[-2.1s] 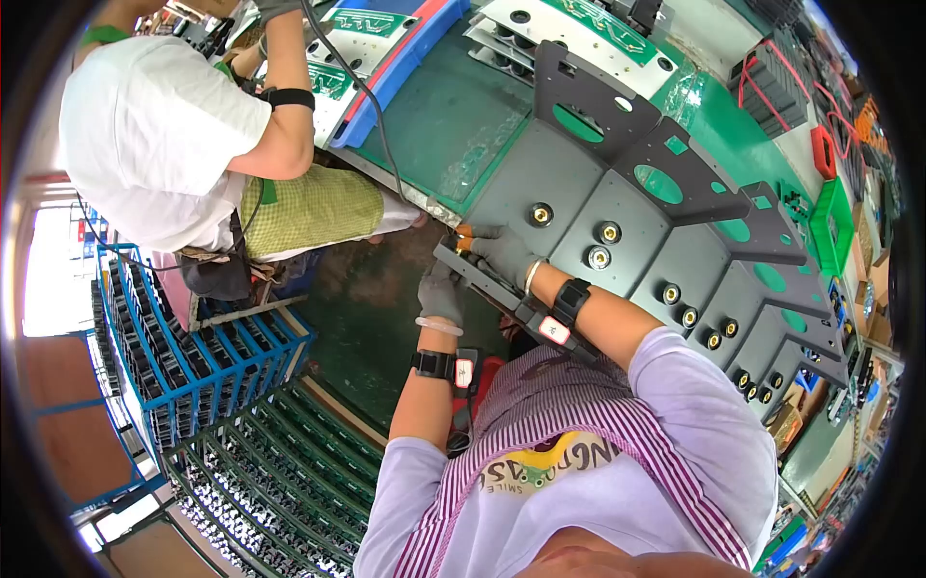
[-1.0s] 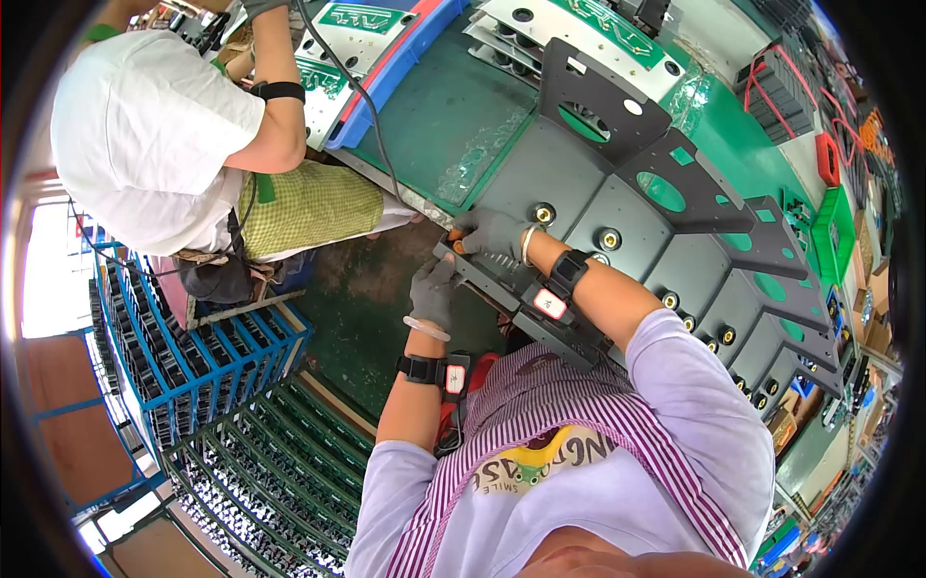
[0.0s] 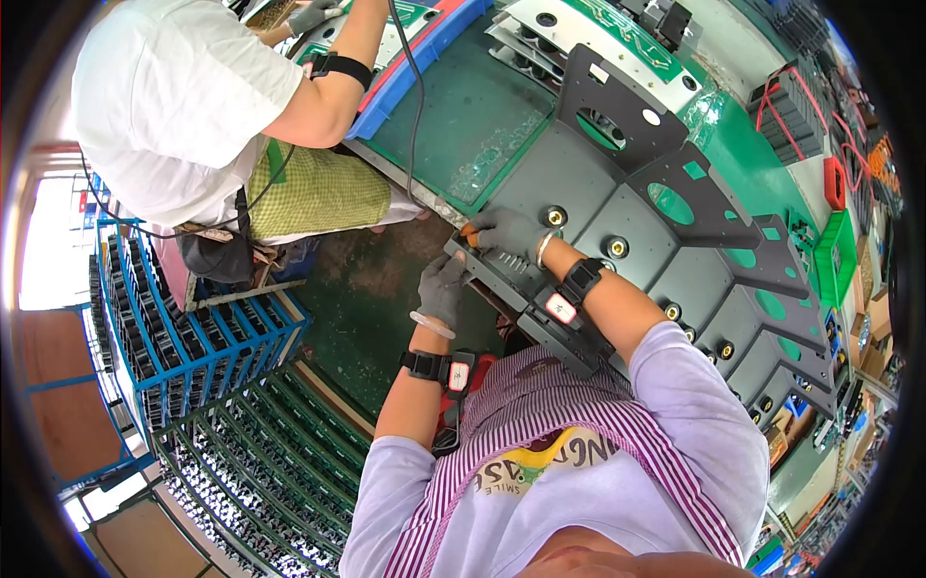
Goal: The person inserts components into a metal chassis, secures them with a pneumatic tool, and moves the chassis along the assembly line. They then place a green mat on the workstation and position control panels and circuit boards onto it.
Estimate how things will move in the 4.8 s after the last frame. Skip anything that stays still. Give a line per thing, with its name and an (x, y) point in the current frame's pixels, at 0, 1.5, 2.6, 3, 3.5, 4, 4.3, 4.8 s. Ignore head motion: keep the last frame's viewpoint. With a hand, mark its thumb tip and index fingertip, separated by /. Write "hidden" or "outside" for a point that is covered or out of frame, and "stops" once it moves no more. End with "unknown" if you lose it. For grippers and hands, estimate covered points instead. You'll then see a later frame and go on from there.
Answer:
left hand: (459, 252)/(462, 251) (458, 252)/(464, 248) (458, 252)/(462, 249) (456, 253)/(460, 251) (457, 253)/(460, 251) (465, 256)/(441, 243) (534, 283)/(535, 249) (598, 355)/(621, 327)
right hand: (478, 240)/(472, 236) (490, 244)/(477, 234) (482, 244)/(470, 233) (479, 243)/(468, 233) (477, 224)/(485, 245) (499, 224)/(493, 224) (540, 270)/(551, 225) (597, 370)/(616, 294)

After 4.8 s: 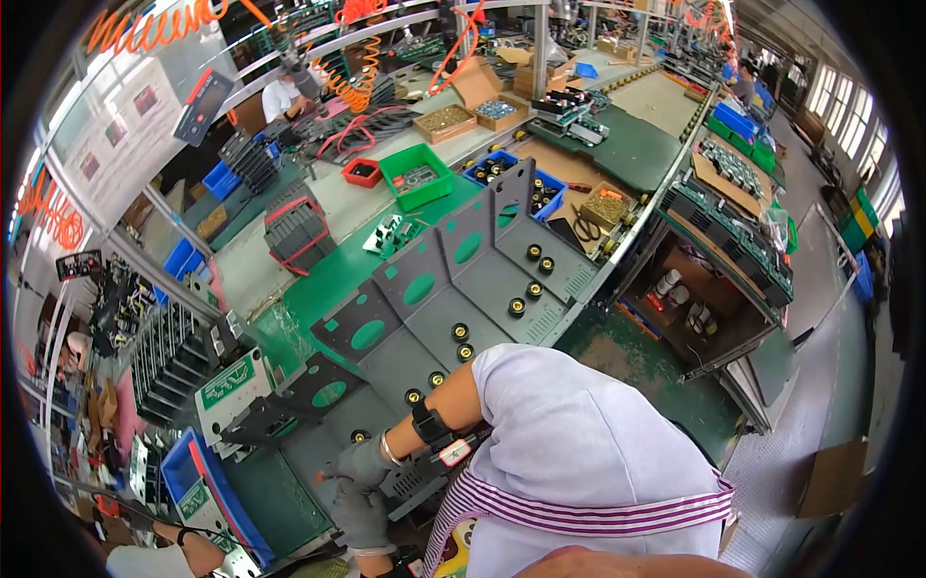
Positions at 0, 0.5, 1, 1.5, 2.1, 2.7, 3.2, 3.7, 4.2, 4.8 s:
black and brass terminal socket: (332, 468) (332, 468) (332, 468) (332, 468) (332, 469) (328, 506) (329, 519) (340, 517) (378, 534) (376, 509)
left hand: (370, 491)/(348, 476) (376, 485)/(363, 476) (367, 471)/(342, 461) (416, 486)/(408, 484) (380, 533)/(370, 530) (331, 510)/(327, 518) (319, 527)/(319, 511) (333, 527)/(332, 509) (375, 547)/(376, 538) (396, 514)/(388, 511)
right hand: (369, 498)/(328, 475) (400, 465)/(374, 478) (376, 467)/(350, 463) (413, 499)/(375, 505) (335, 476)/(317, 466) (315, 499)/(322, 495) (323, 516)/(304, 511) (339, 514)/(321, 507) (341, 493)/(340, 496) (359, 502)/(357, 504)

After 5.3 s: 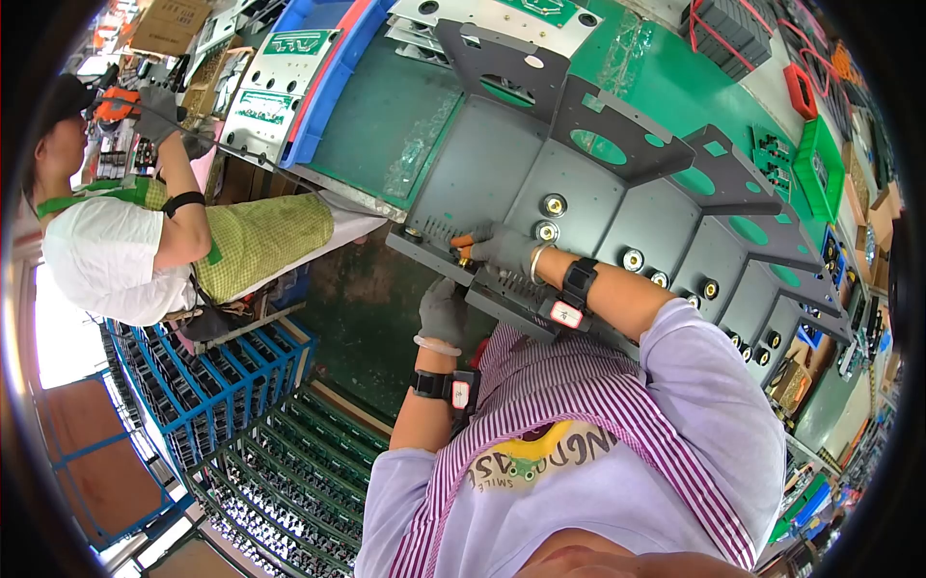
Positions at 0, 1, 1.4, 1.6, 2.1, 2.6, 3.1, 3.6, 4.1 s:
black and brass terminal socket: (546, 231) (546, 231) hidden hidden hidden (546, 232) (527, 272) (488, 317) (492, 324)
left hand: (465, 284)/(461, 271) (453, 268)/(460, 269) (451, 265)/(461, 269) (453, 269)/(462, 269) (453, 267)/(460, 264) (479, 298)/(487, 300) (543, 299)/(523, 289) (470, 331)/(494, 315) (471, 338)/(496, 318)
right hand: (469, 254)/(458, 246) (467, 259)/(462, 253) (472, 251)/(464, 244) (465, 250)/(470, 244) (461, 226)/(478, 243) (559, 242)/(548, 220) (533, 294)/(527, 252) (494, 338)/(495, 313) (508, 338)/(492, 314)

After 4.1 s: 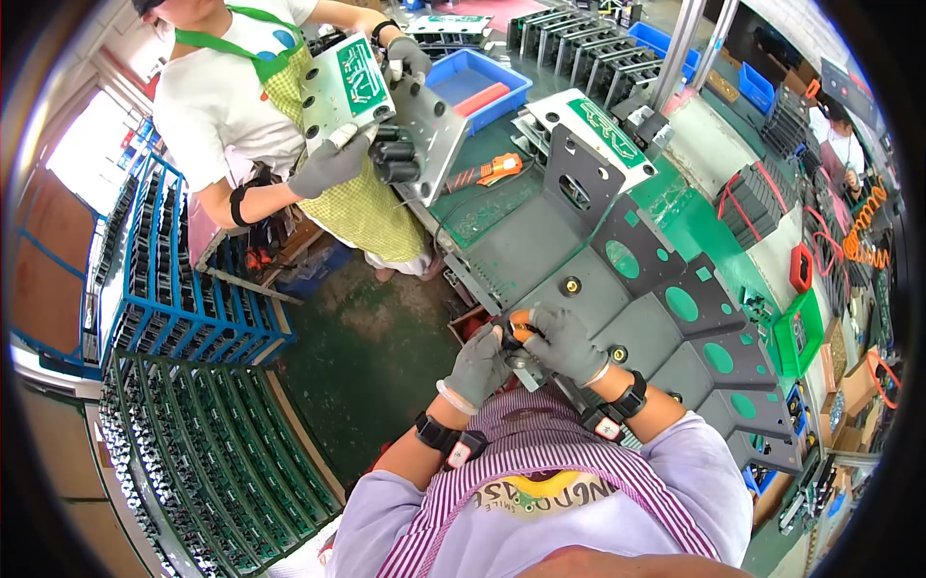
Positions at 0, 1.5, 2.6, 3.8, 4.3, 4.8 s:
black and brass terminal socket: (509, 337) (500, 339) (495, 323) stops
left hand: (499, 327)/(521, 324) (489, 336)/(509, 329) (484, 328)/(494, 329) stops
right hand: (524, 340)/(520, 319) (518, 346)/(507, 323) (509, 328)/(503, 322) (498, 327)/(498, 323) (508, 328)/(504, 323) (506, 316)/(513, 324)

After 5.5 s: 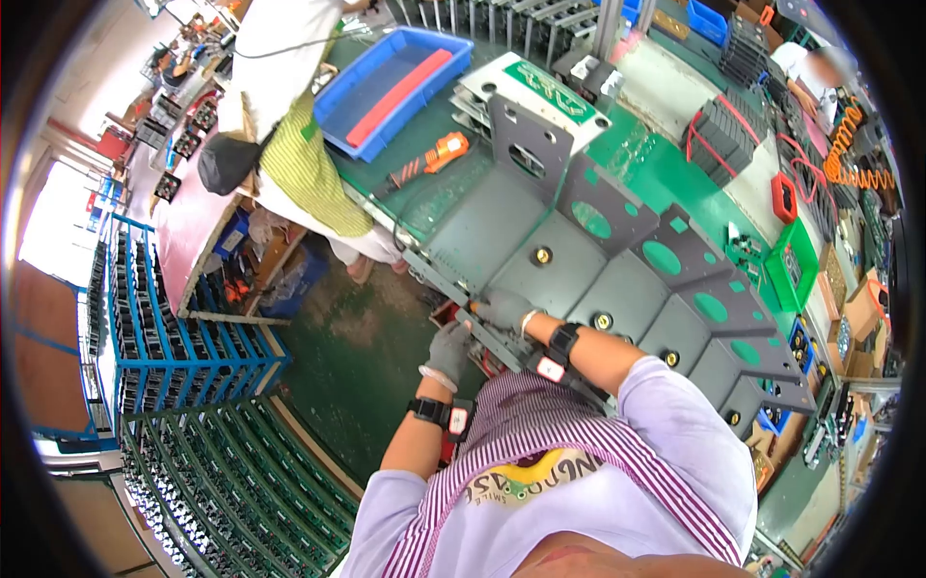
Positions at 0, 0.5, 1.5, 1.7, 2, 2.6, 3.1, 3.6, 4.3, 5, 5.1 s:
black and brass terminal socket: (541, 256) (539, 258) (463, 368) (463, 372) (503, 371) (512, 370) (516, 349) stops
left hand: (469, 326)/(473, 327) (460, 333)/(462, 330) (454, 365)/(474, 359) (440, 372)/(469, 360) (489, 371)/(512, 361) (495, 376)/(513, 369) (518, 372)/(510, 363) (517, 355)/(518, 358) (507, 351)/(514, 352) stops
right hand: (474, 307)/(484, 303) (542, 271)/(546, 245) (462, 362)/(474, 346) (482, 358)/(482, 335) (518, 372)/(515, 350) (538, 370)/(529, 349) (522, 340)/(518, 332) (527, 346)/(519, 334) (523, 346)/(510, 335) (524, 343)/(519, 335) (525, 344)/(518, 335)

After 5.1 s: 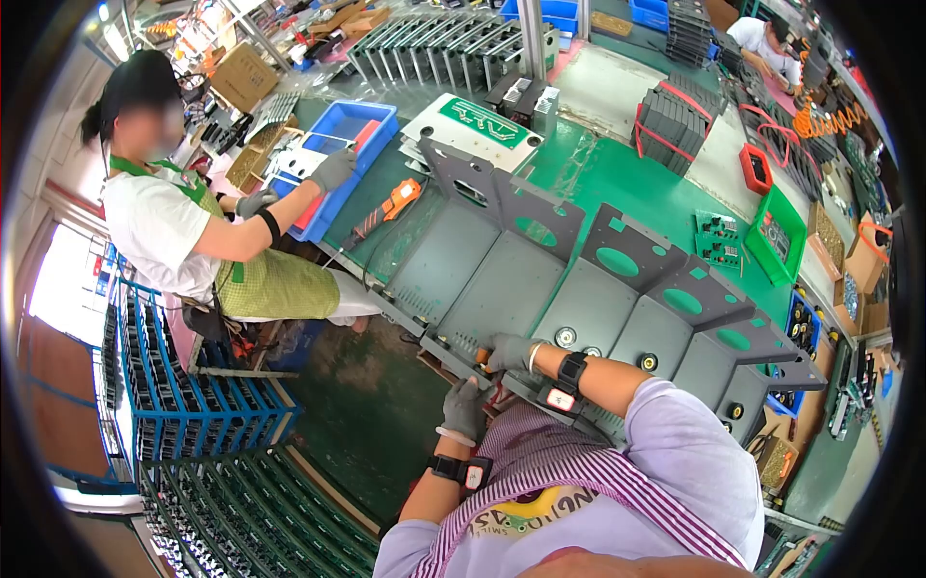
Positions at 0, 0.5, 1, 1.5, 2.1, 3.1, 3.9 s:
black and brass terminal socket: (566, 337) (566, 337) (562, 336) (558, 335) (546, 416) (514, 427) (507, 388)
left hand: (470, 378)/(481, 379) (479, 381)/(479, 382) (478, 377)/(481, 377) (507, 377)/(507, 368) (553, 438)/(540, 426) (498, 426)/(521, 416) (511, 396)/(515, 391)
right hand: (487, 369)/(482, 361) (474, 355)/(490, 356) (503, 330)/(516, 338) (568, 351)/(556, 327) (557, 408)/(554, 405) (533, 440)/(522, 419) (534, 373)/(523, 365)

